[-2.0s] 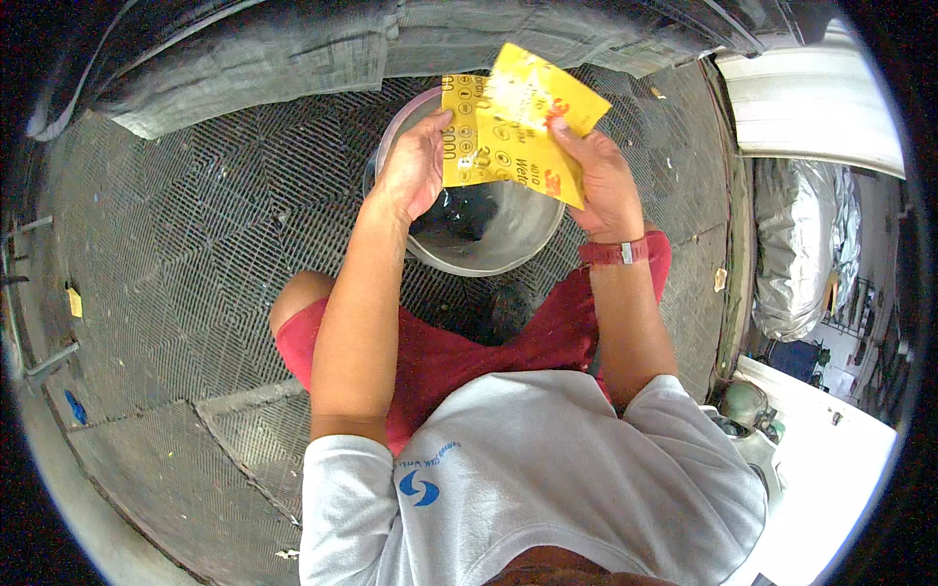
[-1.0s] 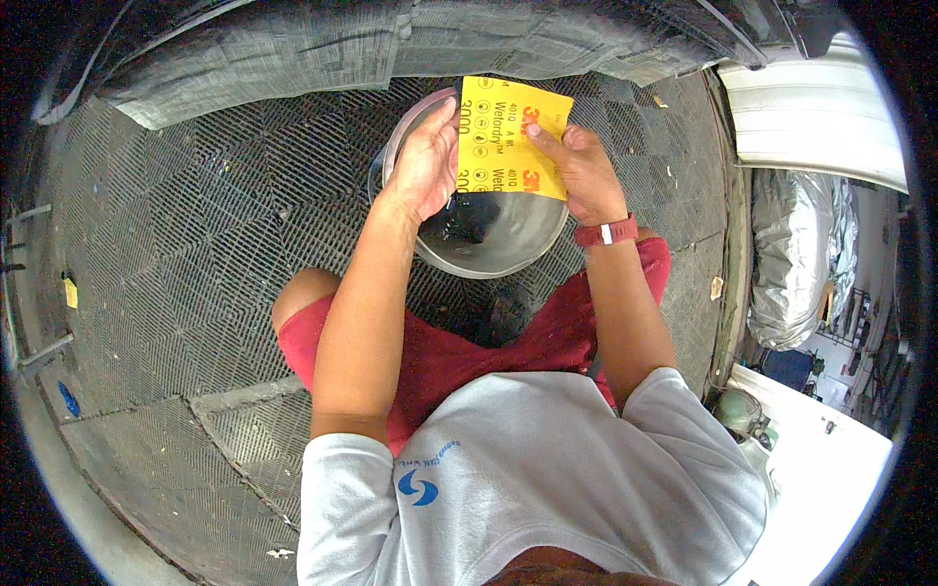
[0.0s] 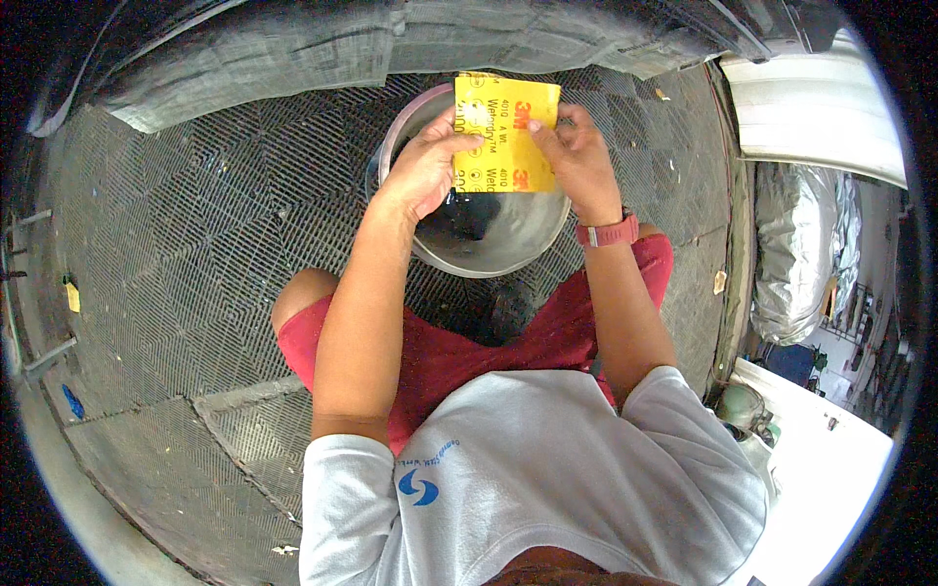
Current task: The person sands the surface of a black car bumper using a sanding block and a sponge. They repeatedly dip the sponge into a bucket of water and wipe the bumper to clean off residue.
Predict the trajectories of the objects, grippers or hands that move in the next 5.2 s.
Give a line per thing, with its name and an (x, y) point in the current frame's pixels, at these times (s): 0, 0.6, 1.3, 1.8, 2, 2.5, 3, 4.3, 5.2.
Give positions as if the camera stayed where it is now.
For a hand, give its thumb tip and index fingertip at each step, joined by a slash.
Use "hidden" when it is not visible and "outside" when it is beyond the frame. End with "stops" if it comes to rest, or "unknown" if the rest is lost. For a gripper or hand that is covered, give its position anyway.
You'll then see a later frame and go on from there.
yellow-backed grey sandpaper pad: (506, 133) (495, 151) (486, 158) (653, 237) (728, 223) hidden hidden outside outside
dark grey sponge cloth: (465, 215) (465, 215) (460, 184) (561, 194) (620, 168) (485, 152) (486, 161) hidden hidden
left hand: (484, 135)/(490, 106) (446, 120)/(472, 110) (437, 155)/(447, 133) (465, 237)/(490, 171) (492, 216)/(493, 162) (492, 163)/(492, 126) (503, 196)/(481, 139) outside unknown
right hand: (530, 125)/(531, 119) (526, 140)/(519, 126) (455, 209)/(452, 203) (638, 187)/(634, 169) (744, 159)/(731, 123) (530, 159)/(523, 152) (480, 153)/(466, 141) outside outside

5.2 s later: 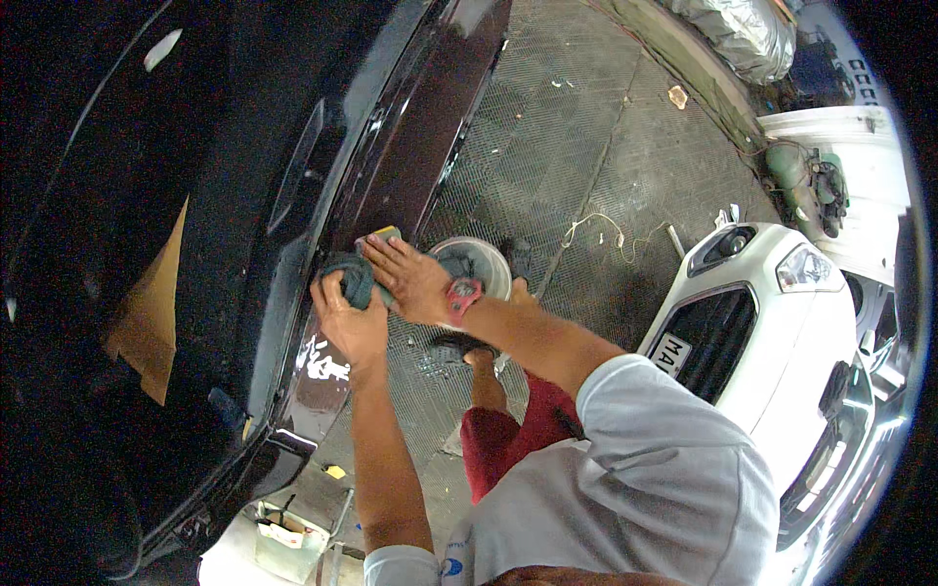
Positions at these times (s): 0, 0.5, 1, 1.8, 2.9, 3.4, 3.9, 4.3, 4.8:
yellow-backed grey sandpaper pad: (381, 245) (435, 107) (465, 45) (456, 118) outside outside outside outside outside
dark grey sponge cloth: (347, 278) (409, 162) (399, 187) (393, 185) (404, 187) (436, 150) outside outside outside
left hand: (365, 285)/(343, 276) (421, 169)/(396, 145) (415, 201)/(395, 182) (413, 198)/(391, 183) (416, 172)/(381, 189) (447, 139)/(419, 157) outside outside outside
right hand: (388, 257)/(373, 215) (421, 149)/(414, 99) (449, 63)/(448, 28) (453, 127)/(441, 81) (492, 22)/outside outside outside outside outside

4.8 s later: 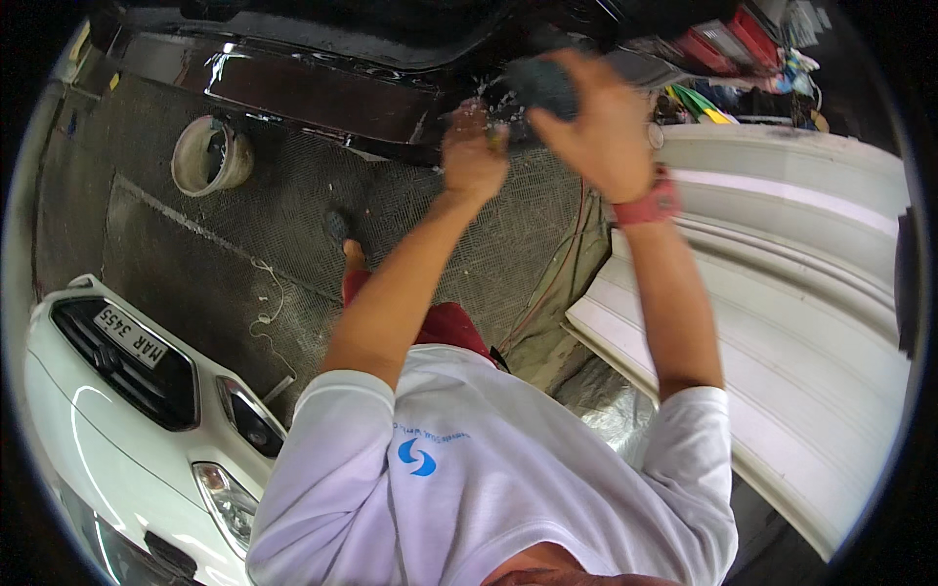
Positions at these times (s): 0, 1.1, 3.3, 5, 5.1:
yellow-backed grey sandpaper pad: (481, 135) (475, 117) (514, 106) (500, 108) (506, 108)
dark grey sponge cloth: (544, 88) (560, 97) outside outside outside
left hand: (503, 130)/(477, 101) (494, 123)/(488, 100) (512, 115)/(515, 88) (499, 118)/(499, 92) (513, 123)/(514, 92)
right hand: (532, 104)/(541, 49) (594, 100)/(578, 71) outside unknown

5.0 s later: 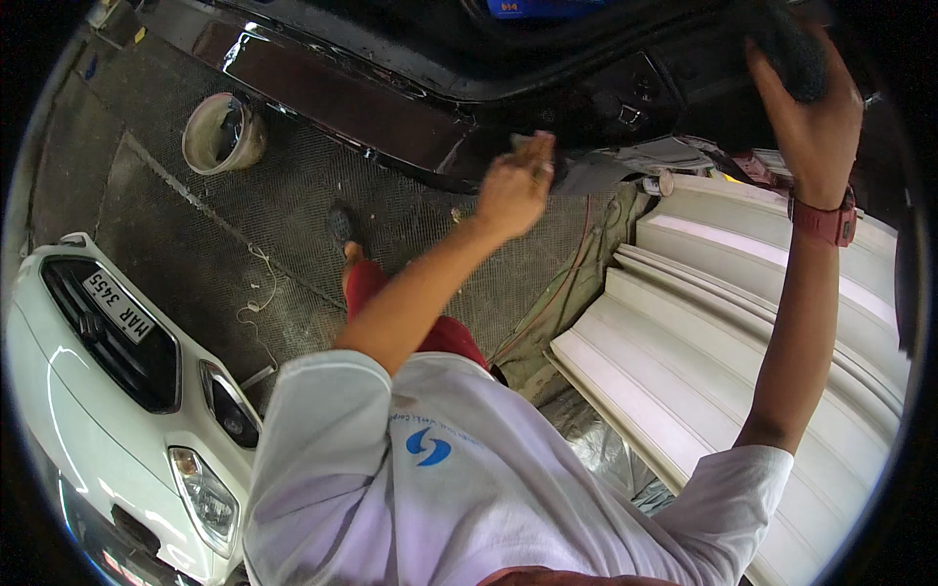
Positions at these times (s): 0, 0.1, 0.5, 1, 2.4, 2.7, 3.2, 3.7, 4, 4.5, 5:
yellow-backed grey sandpaper pad: (531, 154) (537, 155) (453, 147) (389, 112) (469, 180) (427, 177) (372, 149) (489, 175) (473, 164) (517, 184) (434, 177)
dark grey sponge cloth: (793, 56) (707, 61) (467, 140) (443, 125) hidden hidden (376, 68) (378, 70) hidden hidden hidden
left hand: (528, 165)/(533, 136) (542, 173)/(548, 140) (473, 172)/(469, 137) (407, 141)/(400, 107) (494, 181)/(483, 148) (437, 198)/(433, 167) (392, 156)/(380, 124) (496, 177)/(493, 146) (498, 170)/(491, 142) (520, 191)/(513, 155) (451, 196)/(444, 159)

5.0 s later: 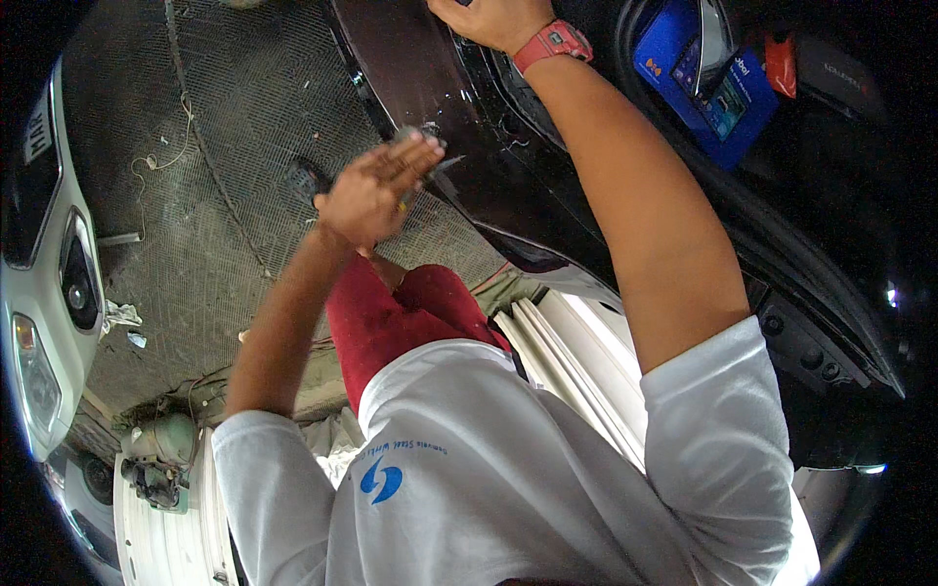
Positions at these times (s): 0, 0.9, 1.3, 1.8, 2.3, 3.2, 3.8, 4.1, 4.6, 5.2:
yellow-backed grey sandpaper pad: (413, 158) (377, 33) (425, 108) (417, 89) (393, 32) outside (372, 37) outside (387, 97) (449, 170)
dark grey sponge cloth: hidden outside outside (394, 3) outside outside hidden hidden hidden hidden
left hand: (416, 191)/(440, 148) (406, 56)/(403, 8) (447, 130)/(446, 77) (428, 90)/(429, 37) (417, 51)/outside outside (410, 47)/outside outside (395, 137)/(422, 88) (427, 176)/(470, 139)
right hand: outside outside (446, 15)/outside (377, 4)/outside outside outside outside outside outside outside

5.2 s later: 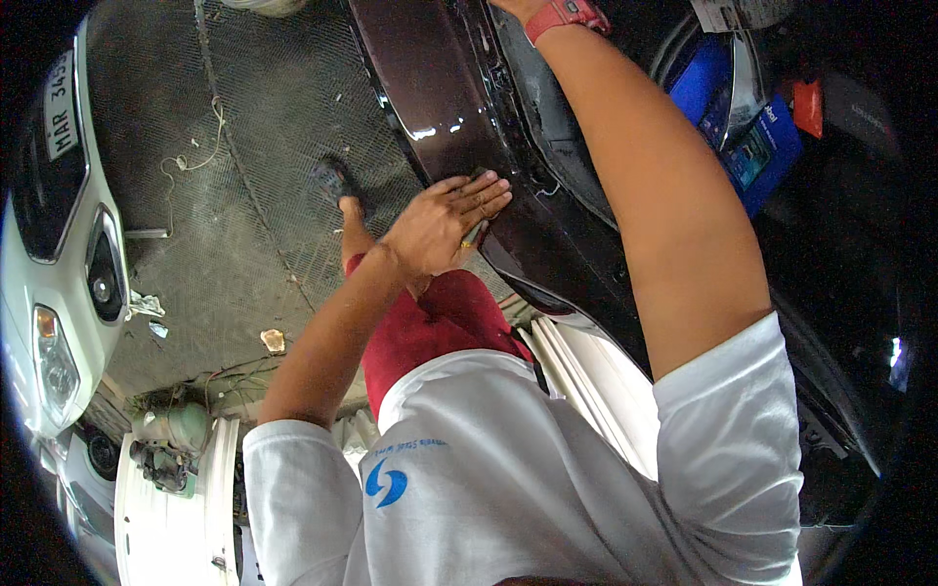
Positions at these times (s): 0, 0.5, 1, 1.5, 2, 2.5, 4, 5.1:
yellow-backed grey sandpaper pad: (478, 208) (456, 139) (440, 65) outside outside outside hidden outside
left hand: (457, 212)/(499, 179) (478, 149)/(469, 91) (466, 72)/(449, 17) outside outside outside unknown
right hand: outside outside outside (467, 3)/outside outside outside unknown

